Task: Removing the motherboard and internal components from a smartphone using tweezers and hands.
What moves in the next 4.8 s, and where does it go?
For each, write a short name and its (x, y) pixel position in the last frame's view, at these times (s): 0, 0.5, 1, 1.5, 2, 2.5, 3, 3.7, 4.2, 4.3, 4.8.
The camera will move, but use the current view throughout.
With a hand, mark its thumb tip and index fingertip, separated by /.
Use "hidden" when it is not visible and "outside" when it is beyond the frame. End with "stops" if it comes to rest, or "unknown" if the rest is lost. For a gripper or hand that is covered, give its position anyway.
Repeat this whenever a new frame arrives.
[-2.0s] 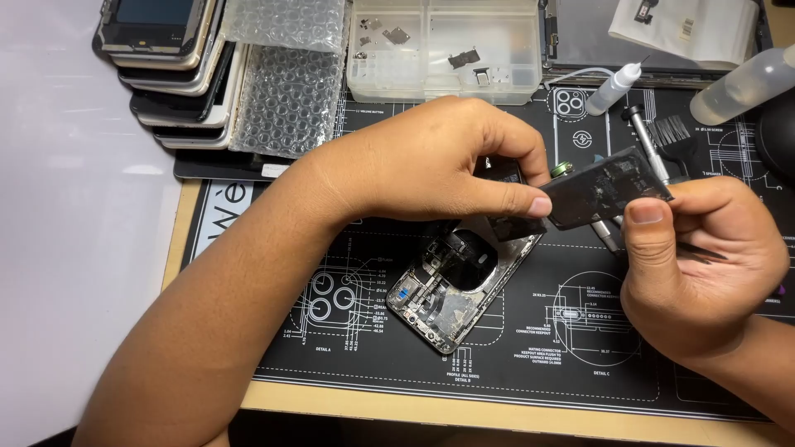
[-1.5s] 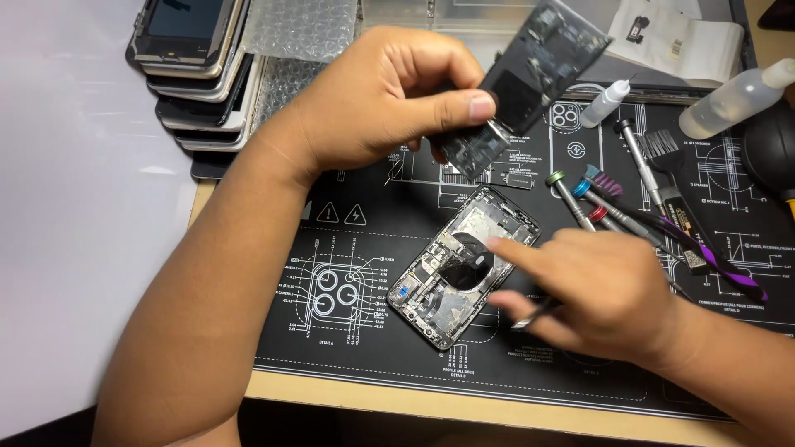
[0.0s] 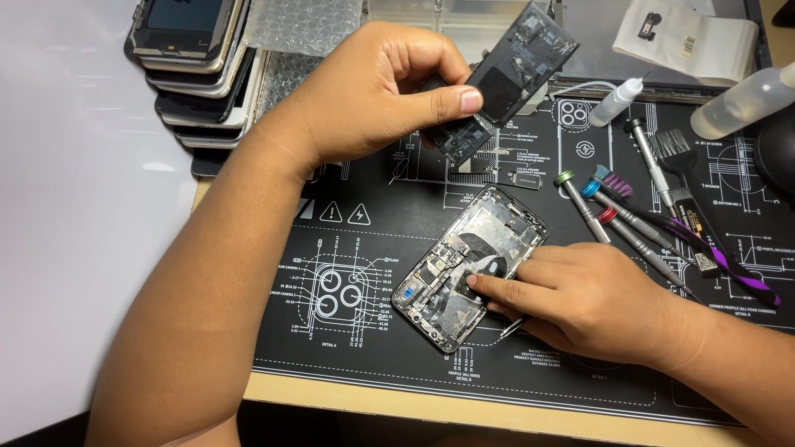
black L-shaped phone battery: (499, 89) (445, 122) (415, 80) (417, 106) (418, 125) (424, 127) (421, 135) (422, 135) (397, 129) stops
left hand: (479, 102)/(458, 111) (436, 133)/(416, 143) (401, 88)/(393, 90) (388, 107)/(364, 110) (374, 129)/(368, 127) (407, 146)/(387, 127) (393, 148)/(392, 128) (379, 150)/(383, 144) (426, 247)/(431, 230) (421, 229)/(415, 238) (441, 237)/(437, 243)
right hand: (496, 309)/(474, 279) (494, 307)/(471, 273) (494, 307)/(472, 273) (492, 308)/(471, 274) (493, 308)/(470, 274) (493, 308)/(470, 274) (493, 307)/(470, 272) (493, 308)/(471, 274) (496, 306)/(471, 268) (496, 305)/(478, 263) (497, 318)/(501, 298)

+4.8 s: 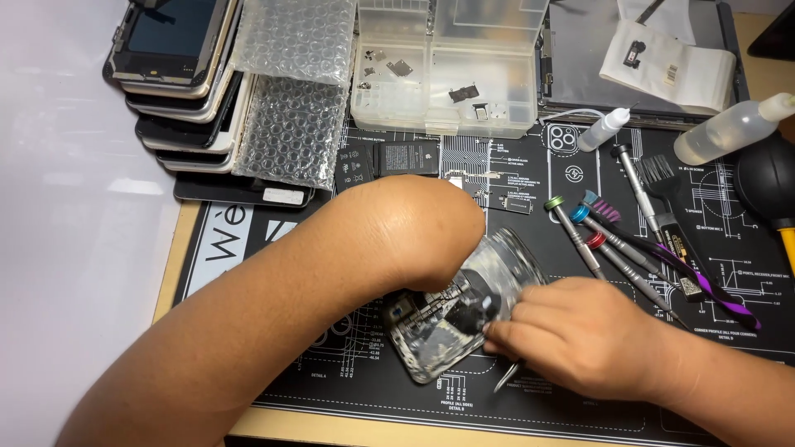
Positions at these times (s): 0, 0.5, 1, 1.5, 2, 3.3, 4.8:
opened smartphone chassis: (462, 305) (506, 303) stops
metal tweezers: (509, 374) (503, 379) (513, 371) (512, 377) (515, 376) (514, 359) (512, 357)
left hand: (434, 264)/(429, 269) (480, 254)/(488, 275) (444, 294)/(451, 278) (477, 293)/(482, 261) (447, 279)/(454, 288) (444, 288)/(460, 289) (473, 270)/(485, 264)
right hand: (491, 349)/(494, 328) (488, 349)/(504, 335) (492, 348)/(505, 314) (494, 352)/(505, 318) (494, 351)/(509, 323) (493, 349)/(498, 292) (493, 348)/(494, 292)

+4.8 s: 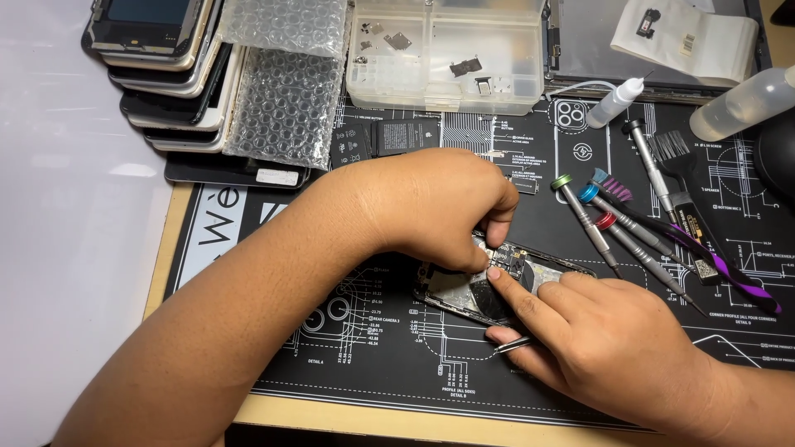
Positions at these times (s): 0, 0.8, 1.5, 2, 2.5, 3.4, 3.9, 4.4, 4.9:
metal tweezers: (514, 344) (516, 369) (519, 370) (526, 382) (526, 386) (537, 373) (537, 372) (543, 369) (536, 382)
left hand: (473, 253)/(486, 247) (469, 269)/(485, 247) (460, 268)/(467, 265) (478, 252)/(463, 256) (469, 284)/(468, 274) (474, 264)/(456, 261) (458, 270)/(480, 260) (477, 265)/(487, 253) (484, 283)/(490, 252)
right hand: (495, 335)/(496, 276) (500, 345)/(507, 302) (510, 346)/(510, 299) (505, 347)/(525, 314) (499, 354)/(519, 313) (512, 342)/(535, 285) (516, 343)/(554, 314) (517, 342)/(555, 291) (513, 341)/(532, 289)

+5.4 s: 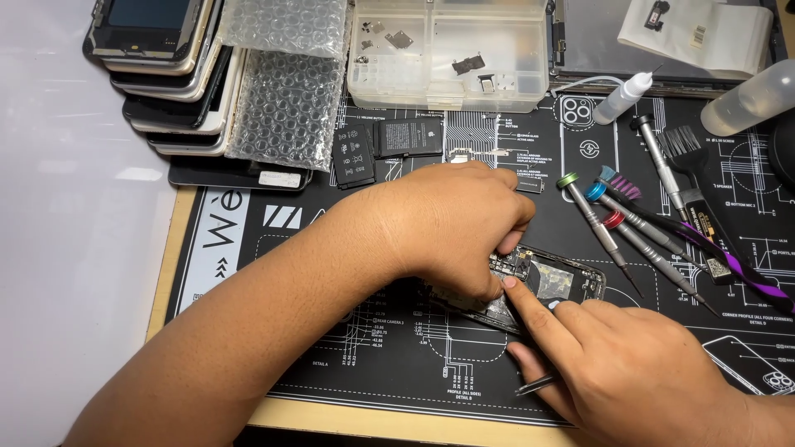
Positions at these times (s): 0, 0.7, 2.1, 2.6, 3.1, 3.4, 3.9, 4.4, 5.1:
metal tweezers: (537, 385) (538, 380) (557, 351) (558, 353) (558, 359) (554, 359) (541, 367) stops
left hand: (491, 285)/(496, 254) (485, 270)/(494, 249) (483, 281)/(489, 250) (476, 244)/(491, 241) (469, 255)/(485, 254) (470, 273)/(471, 268) (455, 272)/(480, 261) (429, 280)/(478, 246) (436, 279)/(481, 243)
right hand: (516, 349)/(510, 282) (518, 350)/(509, 284) (560, 313)/(571, 289) (564, 311)/(558, 282) (592, 342)/(553, 300) (554, 320)/(559, 303) (519, 327)/(502, 284) (526, 330)/(499, 289) (522, 326)/(506, 276)

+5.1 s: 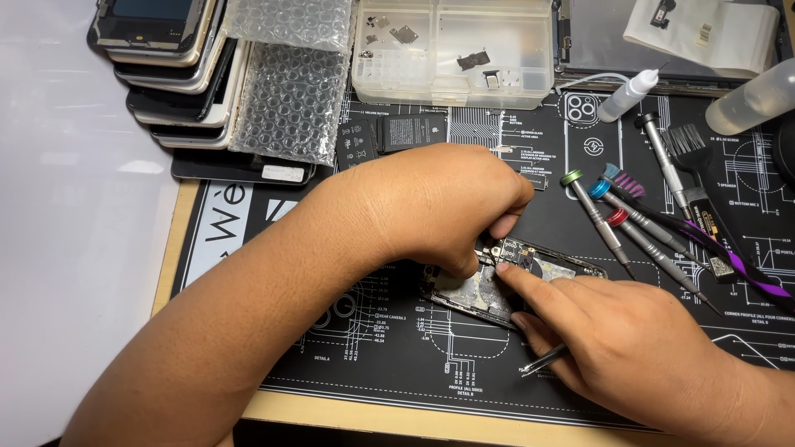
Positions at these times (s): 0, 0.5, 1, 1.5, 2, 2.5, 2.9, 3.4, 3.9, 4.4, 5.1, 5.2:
metal tweezers: (544, 360) (544, 360) (544, 361) (543, 374) stops
left hand: (439, 274)/(484, 238) (440, 269)/(484, 240) (465, 265)/(487, 245) (490, 277)/(494, 246) (493, 274)/(494, 245) (492, 276)/(494, 244) (506, 270)/(498, 240) (501, 270)/(496, 244) (495, 269)/(496, 243) (488, 272)/(495, 244) (490, 277)/(495, 246) (503, 284)/(494, 247)
right hand: (524, 322)/(509, 272) (524, 325)/(510, 288) (527, 327)/(514, 291) (536, 341)/(510, 293) (540, 343)/(510, 291) (569, 354)/(518, 294) (569, 357)/(521, 297) (569, 363)/(513, 297) (562, 347)/(518, 296) (531, 340)/(521, 284) (540, 339)/(511, 292) (549, 346)/(512, 290)

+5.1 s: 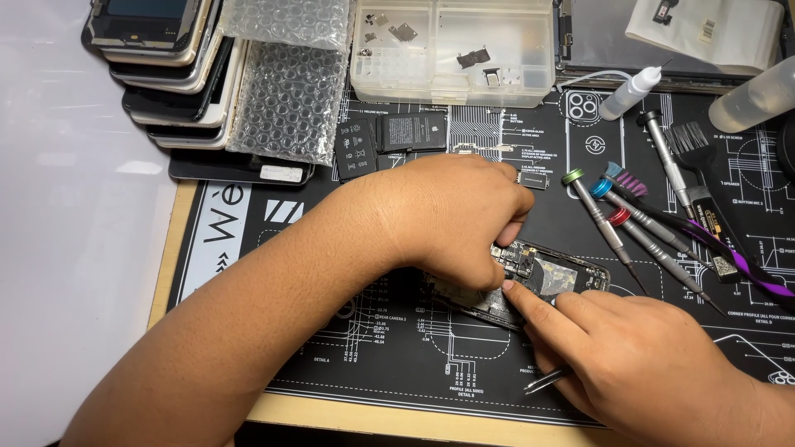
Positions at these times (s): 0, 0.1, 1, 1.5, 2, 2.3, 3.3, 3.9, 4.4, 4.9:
metal tweezers: (547, 380) (547, 380) (546, 380) (547, 377) (546, 377) (546, 377) (542, 378) (541, 377) (540, 378) (520, 341)
left hand: (490, 277)/(495, 246) (503, 285)/(494, 247) (471, 272)/(495, 246) (442, 275)/(487, 240) (463, 250)/(487, 238) (467, 240)/(491, 230) (477, 223)/(491, 227) (480, 242)/(492, 231) (480, 252)/(496, 232) (462, 273)/(493, 244)
right hand: (540, 340)/(512, 292) (550, 347)/(513, 290) (532, 335)/(513, 285) (535, 336)/(509, 282) (534, 334)/(506, 270) (536, 337)/(504, 280) (534, 335)/(503, 282) (534, 330)/(502, 267) (526, 327)/(510, 290) (540, 298)/(508, 280)

